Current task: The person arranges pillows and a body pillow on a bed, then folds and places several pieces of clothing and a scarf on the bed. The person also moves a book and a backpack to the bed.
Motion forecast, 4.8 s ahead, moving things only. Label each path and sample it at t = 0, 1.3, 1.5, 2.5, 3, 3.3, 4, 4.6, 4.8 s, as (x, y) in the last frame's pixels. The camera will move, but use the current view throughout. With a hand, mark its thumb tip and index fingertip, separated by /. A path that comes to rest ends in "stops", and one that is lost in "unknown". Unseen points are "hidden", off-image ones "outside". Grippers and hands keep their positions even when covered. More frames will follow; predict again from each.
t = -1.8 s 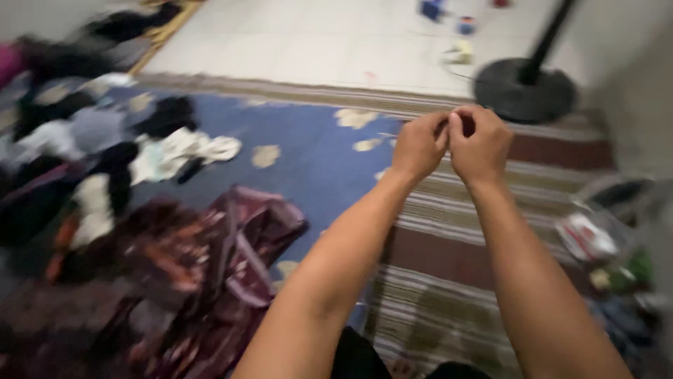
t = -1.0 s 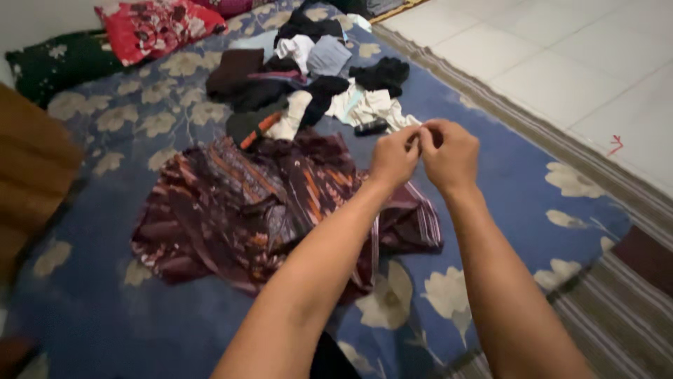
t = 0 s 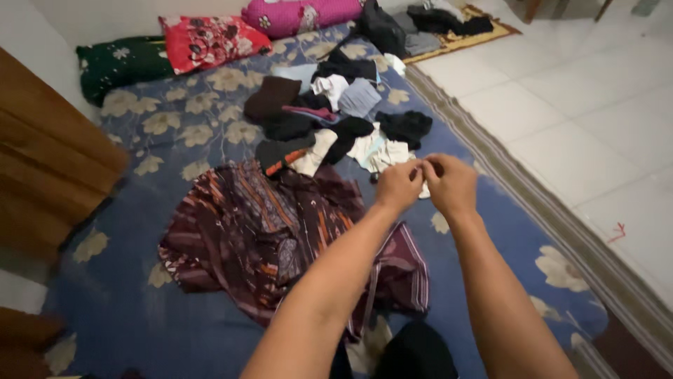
small black bottle: (374, 178) (381, 176) (381, 183) (433, 172) (493, 251) outside outside outside outside
left hand: (422, 167)/(422, 160) (374, 177)/(375, 170) (375, 191)/(374, 180) (421, 184)/(429, 162) (483, 263)/(492, 240) outside outside outside outside
right hand: (424, 161)/(428, 157) (384, 163)/(386, 158) (381, 177)/(382, 170) (420, 163)/(435, 164) (476, 243)/(499, 248) outside outside outside outside

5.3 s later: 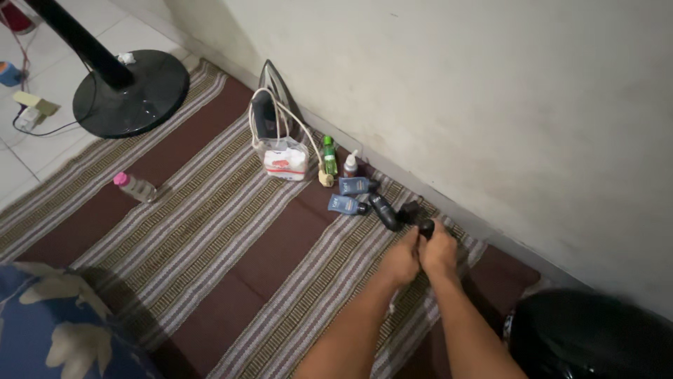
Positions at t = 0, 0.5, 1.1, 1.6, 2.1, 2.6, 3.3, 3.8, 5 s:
small black bottle: (426, 227) (413, 233) stops
left hand: (420, 242)/(415, 227) (389, 237)/(386, 216) outside outside unknown
right hand: (422, 235)/(431, 222) (394, 215)/(409, 198) outside outside unknown

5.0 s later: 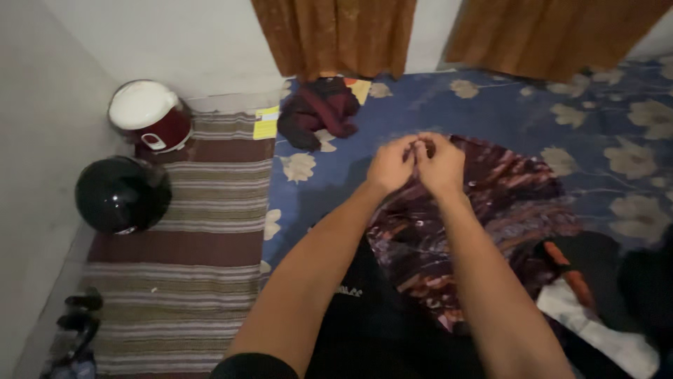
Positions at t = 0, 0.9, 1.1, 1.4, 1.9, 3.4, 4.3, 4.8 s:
maroon patterned sarong: (463, 226) (463, 226) (463, 226) (463, 226) (463, 226) (463, 226) (468, 226) (463, 241)
dark red and grey cloth: (319, 111) (310, 91) (310, 90) (315, 88) (432, 54) (644, 147) (596, 180) (596, 180)
left hand: (416, 149)/(418, 135) (313, 120)/(300, 100) (318, 125)/(306, 97) (306, 118)/(304, 95) (410, 88)/(416, 64) (546, 172)/(552, 149) (407, 237)/(413, 231) (491, 174)/(492, 162)
right hand: (418, 143)/(423, 136) (318, 113)/(326, 89) (313, 123)/(323, 92) (339, 112)/(340, 101) (482, 88)/(485, 81) (595, 195)/(630, 187) (429, 266)/(437, 261) (469, 236)/(496, 212)

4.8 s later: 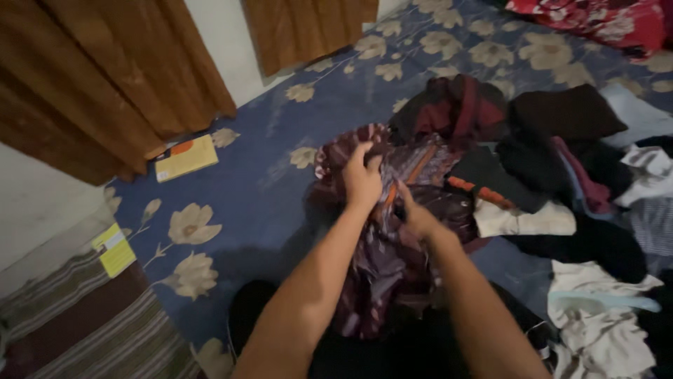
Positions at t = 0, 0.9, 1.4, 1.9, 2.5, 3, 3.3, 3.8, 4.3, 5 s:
maroon patterned sarong: (389, 221) (494, 75) (452, 137) (444, 141) stops
bright yellow book: (114, 251) (114, 251) (114, 251) (114, 251) (114, 251) (114, 251) (114, 251) (114, 251) (98, 243) (129, 259)
left hand: (379, 156)/(374, 145) outside (437, 124)/(436, 116) (399, 177)/(396, 170) (286, 198)/(283, 195) (196, 201)/(196, 198) (155, 219)/(155, 215) (127, 228)/(125, 225) (84, 254)/(87, 255) (127, 270)/(120, 282)
right hand: (396, 218)/(401, 183) outside (464, 126)/(468, 116) (420, 184)/(429, 183) (293, 201)/(293, 197) (198, 200)/(199, 195) (158, 216)/(161, 211) (131, 226)/(131, 221) (89, 248)/(86, 240) (127, 266)/(141, 247)

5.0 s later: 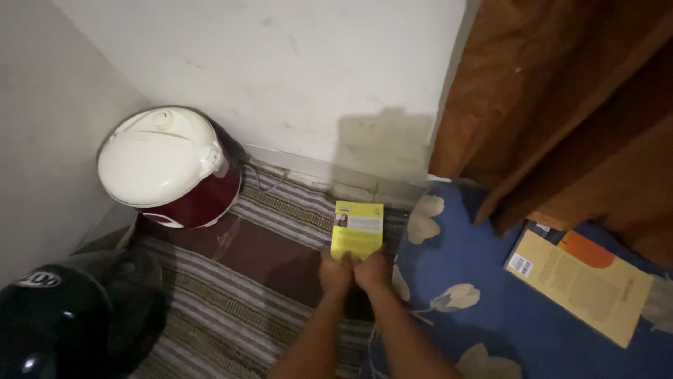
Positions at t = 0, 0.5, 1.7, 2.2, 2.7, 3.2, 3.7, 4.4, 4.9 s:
bright yellow book: (357, 231) (372, 209) (578, 280) (528, 249) (508, 242) (508, 242) (508, 242) hidden hidden
left hand: (349, 256)/(333, 253) (350, 248)/(348, 231) (538, 285)/(511, 267) (480, 253)/(463, 238) (439, 274)/(416, 257) outside unknown
right hand: (354, 257)/(380, 247) (426, 218)/(397, 208) (623, 309)/(627, 304) (565, 263)/(573, 246) (547, 286)/(550, 282) outside unknown

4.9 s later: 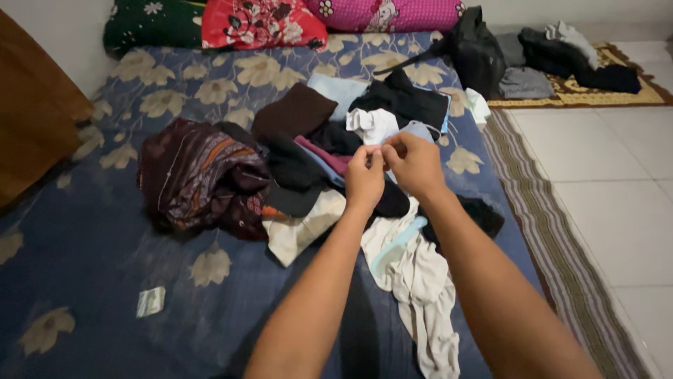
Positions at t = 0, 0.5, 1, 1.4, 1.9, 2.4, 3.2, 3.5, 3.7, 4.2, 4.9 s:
left hand: (379, 151)/(381, 151) (371, 114)/(372, 116) (374, 24)/(375, 31) outside outside outside outside outside outside outside outside
right hand: (386, 148)/(387, 147) (377, 111)/(380, 112) (381, 20)/(386, 25) outside outside outside outside outside outside outside outside

